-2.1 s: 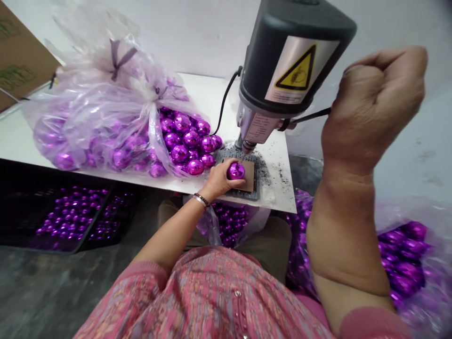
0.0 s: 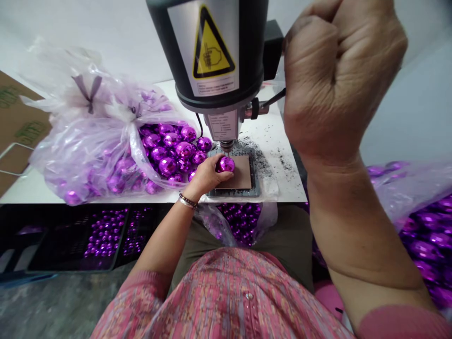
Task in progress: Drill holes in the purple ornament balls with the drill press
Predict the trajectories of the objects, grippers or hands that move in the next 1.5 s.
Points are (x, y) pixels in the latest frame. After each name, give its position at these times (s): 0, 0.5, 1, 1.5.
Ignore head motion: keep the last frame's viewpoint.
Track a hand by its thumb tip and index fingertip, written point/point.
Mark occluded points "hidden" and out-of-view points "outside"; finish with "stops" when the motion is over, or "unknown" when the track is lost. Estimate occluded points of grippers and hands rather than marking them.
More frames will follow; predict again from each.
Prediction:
drill press feed lever: (275, 98) (273, 100) (269, 110) (269, 126)
left hand: (230, 174)/(226, 156) (233, 175)/(232, 158) (237, 175)/(234, 164) (237, 174)/(234, 163)
right hand: (320, 13)/(279, 34) (316, 18)/(280, 38) (301, 74)/(278, 72) (286, 134)/(279, 114)

